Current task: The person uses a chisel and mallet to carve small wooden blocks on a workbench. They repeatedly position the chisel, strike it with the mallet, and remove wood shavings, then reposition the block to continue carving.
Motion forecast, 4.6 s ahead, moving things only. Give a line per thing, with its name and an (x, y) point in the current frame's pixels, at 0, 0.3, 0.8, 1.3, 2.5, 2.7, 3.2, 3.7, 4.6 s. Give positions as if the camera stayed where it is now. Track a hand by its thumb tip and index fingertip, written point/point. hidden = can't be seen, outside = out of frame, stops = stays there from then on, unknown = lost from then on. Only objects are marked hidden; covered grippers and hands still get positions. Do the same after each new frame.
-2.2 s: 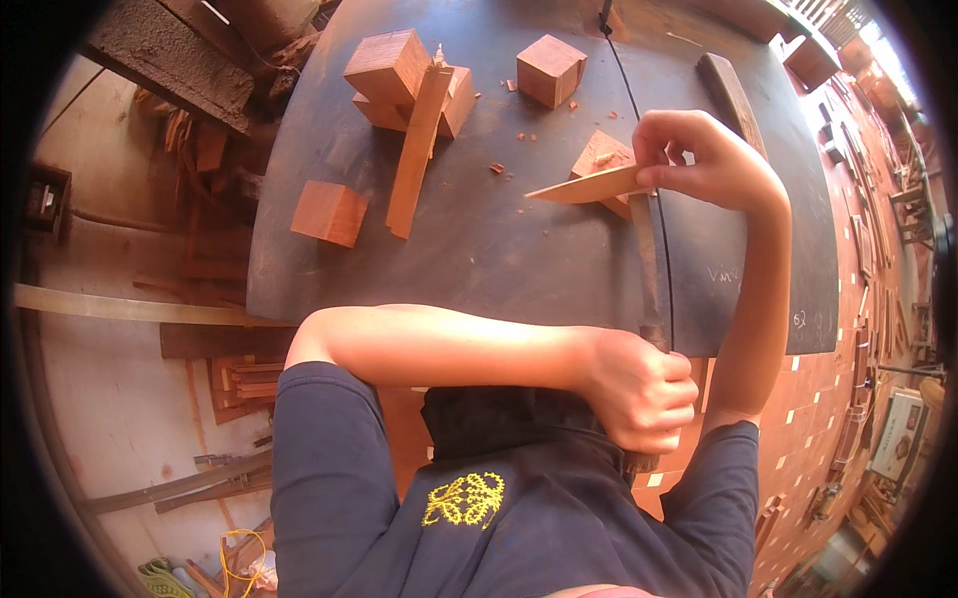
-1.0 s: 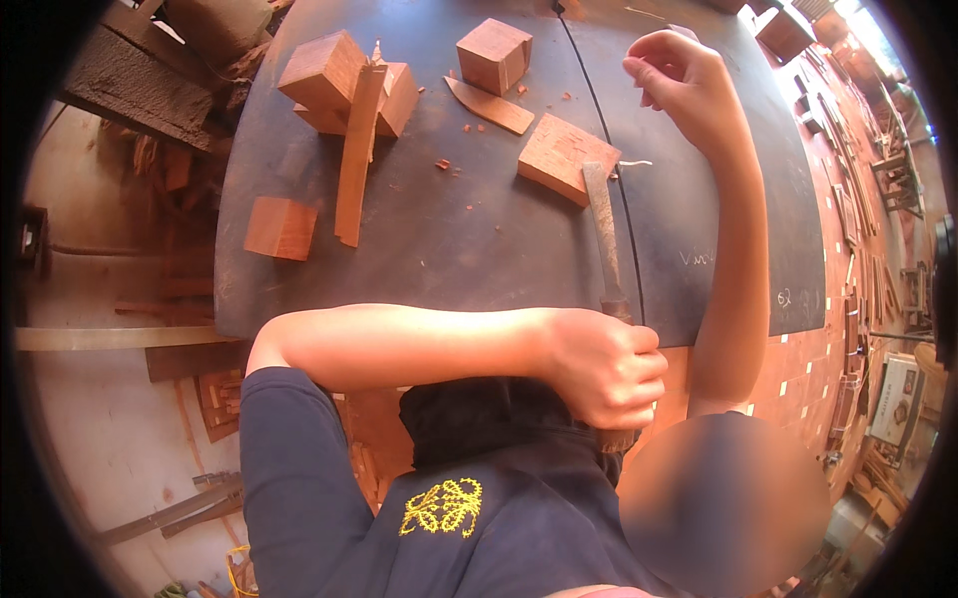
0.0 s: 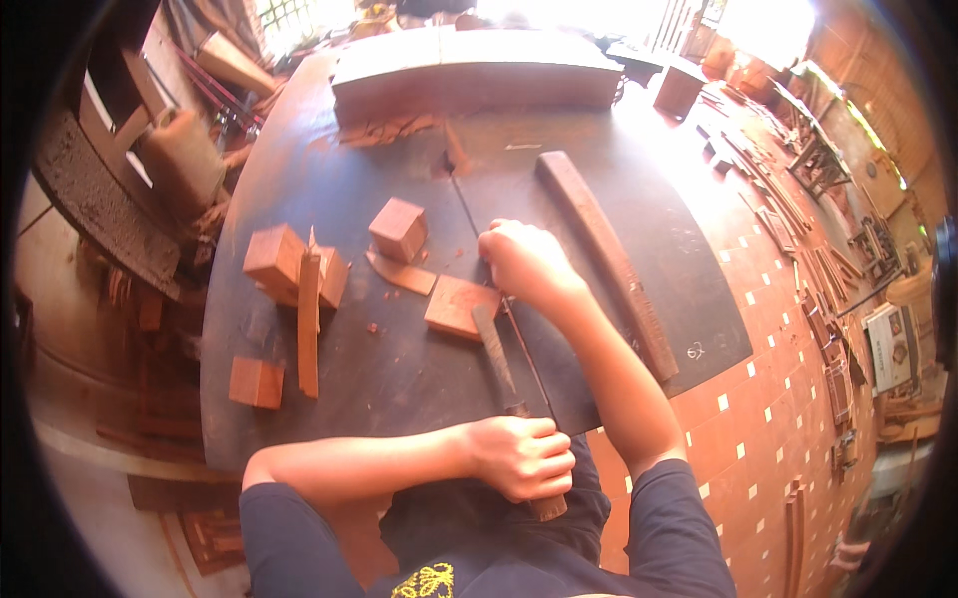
chisel with wooden handle: (513, 407) (516, 403) (518, 404) (518, 401) (533, 406) (532, 406) (535, 399) stops
right hand: (503, 258)/(494, 258) (507, 261)/(503, 255) (508, 259)/(506, 261) (461, 267)/(470, 252) (494, 298)/(517, 301) (492, 298)/(516, 300) stops

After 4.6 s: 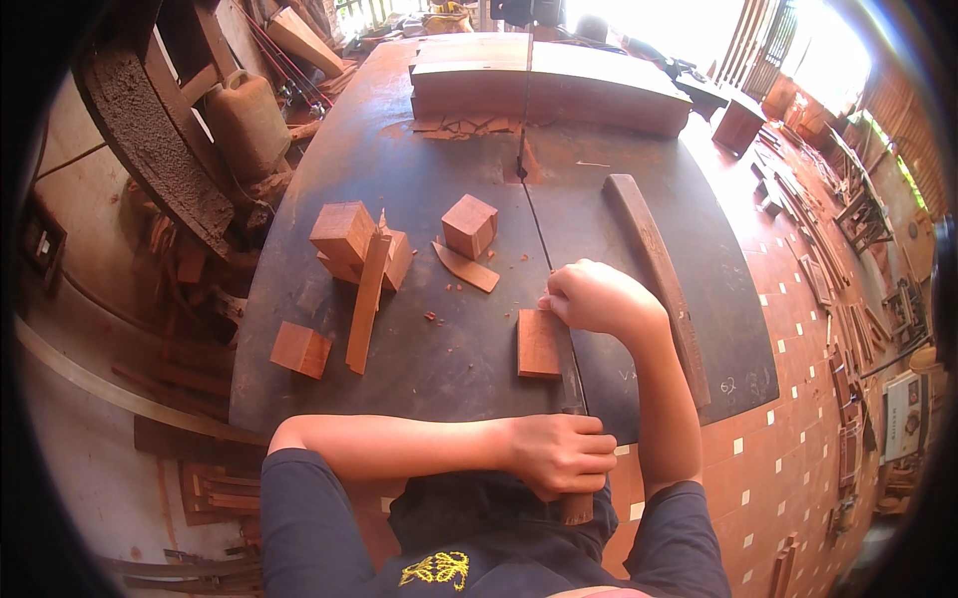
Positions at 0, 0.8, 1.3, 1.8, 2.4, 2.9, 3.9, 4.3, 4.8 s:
left hand: (566, 485)/(582, 472) (566, 483)/(580, 471) (569, 484)/(579, 472) (571, 483)/(579, 472) (575, 482)/(595, 472) (579, 482)/(604, 474) (579, 482)/(601, 473) (578, 482)/(597, 473) (573, 483)/(584, 472)

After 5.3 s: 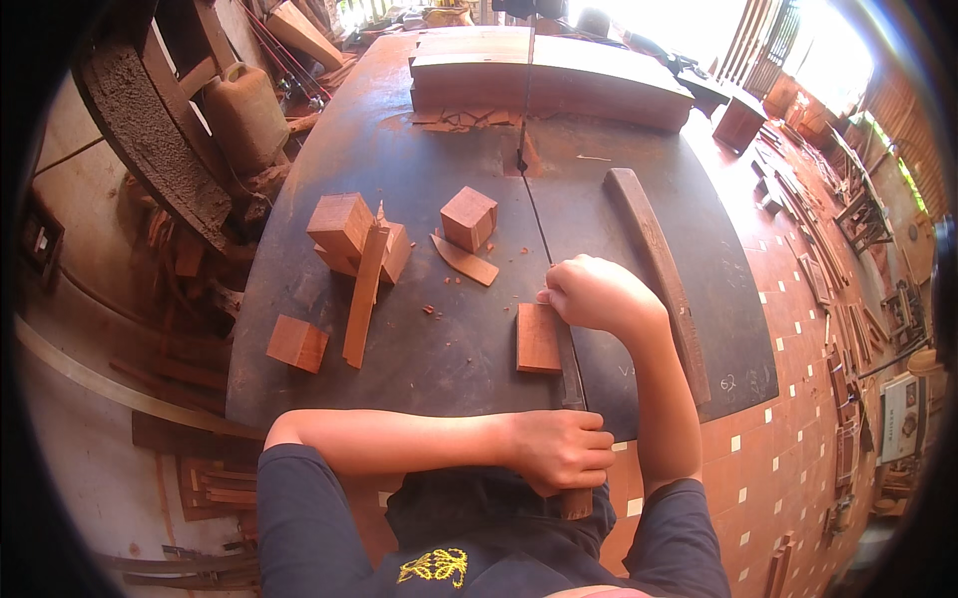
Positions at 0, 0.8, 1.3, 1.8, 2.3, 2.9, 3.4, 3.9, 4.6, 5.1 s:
rectangular reddish wooden block: (539, 338) (539, 338) (539, 338) (539, 338) (539, 338) (539, 338) (539, 337) (518, 322) (525, 291) (530, 287)
left hand: (569, 480)/(582, 468) (572, 479)/(579, 468) (568, 480)/(581, 468) (570, 479)/(581, 468) (569, 480)/(580, 468) (570, 479)/(579, 468) (573, 480)/(580, 468) (570, 478)/(581, 466) (563, 480)/(572, 469) (545, 491)/(560, 481)
right hand: (549, 295)/(569, 302) (548, 294)/(569, 301) (551, 294)/(568, 301) (549, 294)/(568, 301) (549, 294)/(569, 302) (538, 290)/(558, 286) (519, 369)/(524, 311) (514, 355)/(498, 295) (541, 308)/(530, 254) (552, 306)/(541, 268)

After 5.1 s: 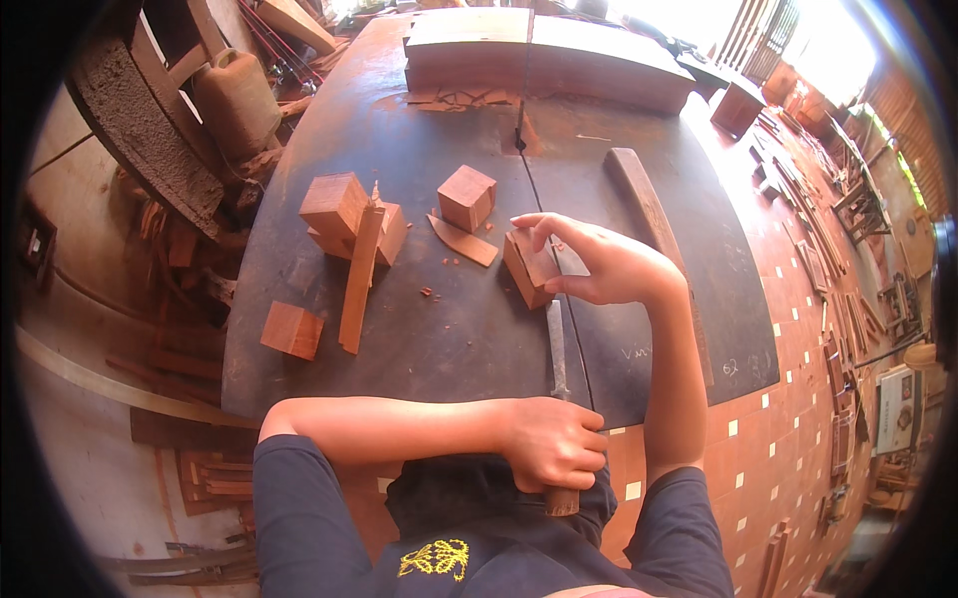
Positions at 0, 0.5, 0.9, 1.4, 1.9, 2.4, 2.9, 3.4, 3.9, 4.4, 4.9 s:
chisel with wooden handle: (560, 393) (562, 399) (567, 398) (566, 408) (471, 259) (497, 205) (477, 185) (474, 181) (465, 175) (487, 181) (551, 190)
long dark wooden mallet stick: (669, 254) (669, 254) (662, 239) (661, 240) (687, 214) (719, 211) (717, 214) (720, 211) (720, 212) (722, 211) (711, 211)
rectangular reddish wooden block: (531, 268) (530, 271) (530, 271) (530, 271) (530, 271) (530, 271) (530, 271) (530, 271) (530, 271) (545, 267) (553, 267)
left hand: (548, 477)/(564, 468) (558, 479)/(568, 468) (565, 477)/(571, 466) (578, 499)/(575, 489) (484, 212)/(465, 206) (500, 94)/(486, 100) (470, 51)/(461, 65) (463, 47)/(452, 56) (446, 55)/(440, 62) (459, 70)/(456, 90) (571, 110)/(548, 85)
right hand: (553, 288)/(543, 248) (562, 259)/(556, 202) (643, 248)/(674, 233) (644, 238)/(667, 232) (696, 136)/(712, 144) (767, 160)/(744, 162) (766, 157)/(745, 164) (768, 158)/(746, 165) (766, 157)/(745, 164) (762, 156)/(747, 166) (742, 151)/(745, 162)

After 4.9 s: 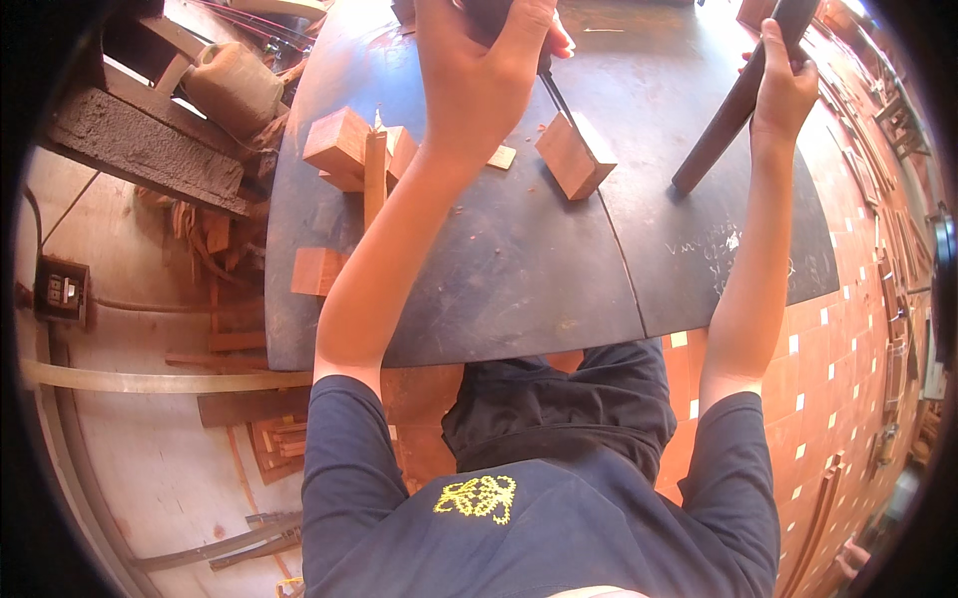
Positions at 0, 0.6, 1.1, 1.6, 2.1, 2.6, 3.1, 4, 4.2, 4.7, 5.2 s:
chisel with wooden handle: (540, 63) (535, 76) (517, 45) (545, 45) (549, 56) stops
long dark wooden mallet stick: (747, 90) (747, 62) (728, 35) hidden (843, 76) (793, 87) (792, 71) (759, 93) hidden (825, 42) (839, 10)
right hand: (766, 23)/(773, 39) (715, 48)/(750, 29) (700, 89)/(712, 71) unknown

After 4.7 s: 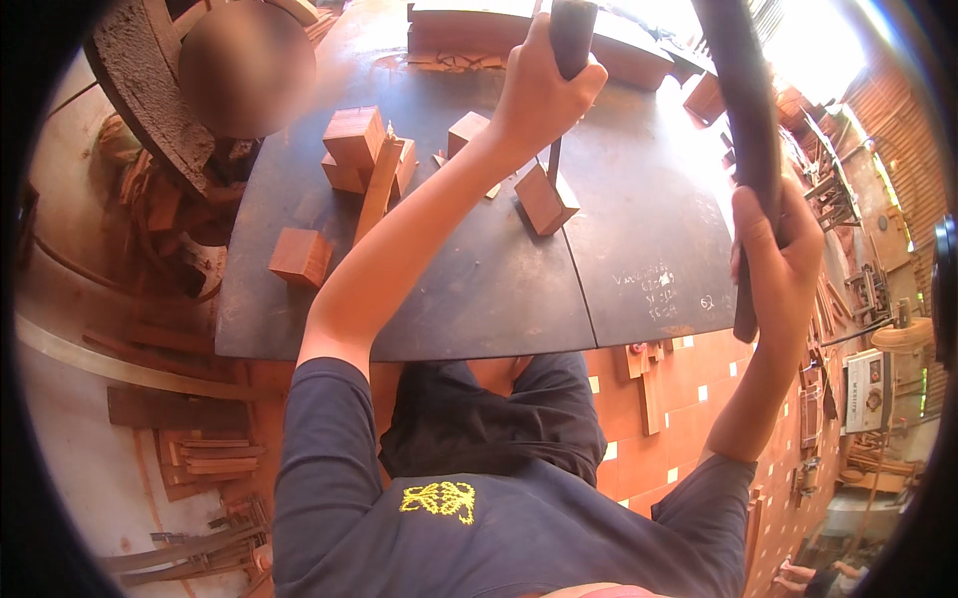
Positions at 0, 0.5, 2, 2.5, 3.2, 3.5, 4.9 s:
chisel with wooden handle: (560, 112) (561, 114) (561, 118) (562, 118) (562, 121) (562, 123) (462, 155)
long dark wooden mallet stick: (756, 135) (771, 116) (726, 151) (755, 130) (765, 137) (793, 143) (655, 212)
left hand: (591, 65)/(576, 45) (595, 69)/(578, 47) (588, 63)/(572, 27) (598, 63)/(575, 14) (599, 62)/(573, 6) (600, 66)/(576, 11) (446, 111)/(425, 117)
right hand: (731, 188)/(731, 191) (760, 157)/(759, 158) (720, 185)/(728, 185) (728, 173)/(732, 178) (754, 185)/(745, 188) (780, 177)/(767, 189) (653, 234)/(680, 237)

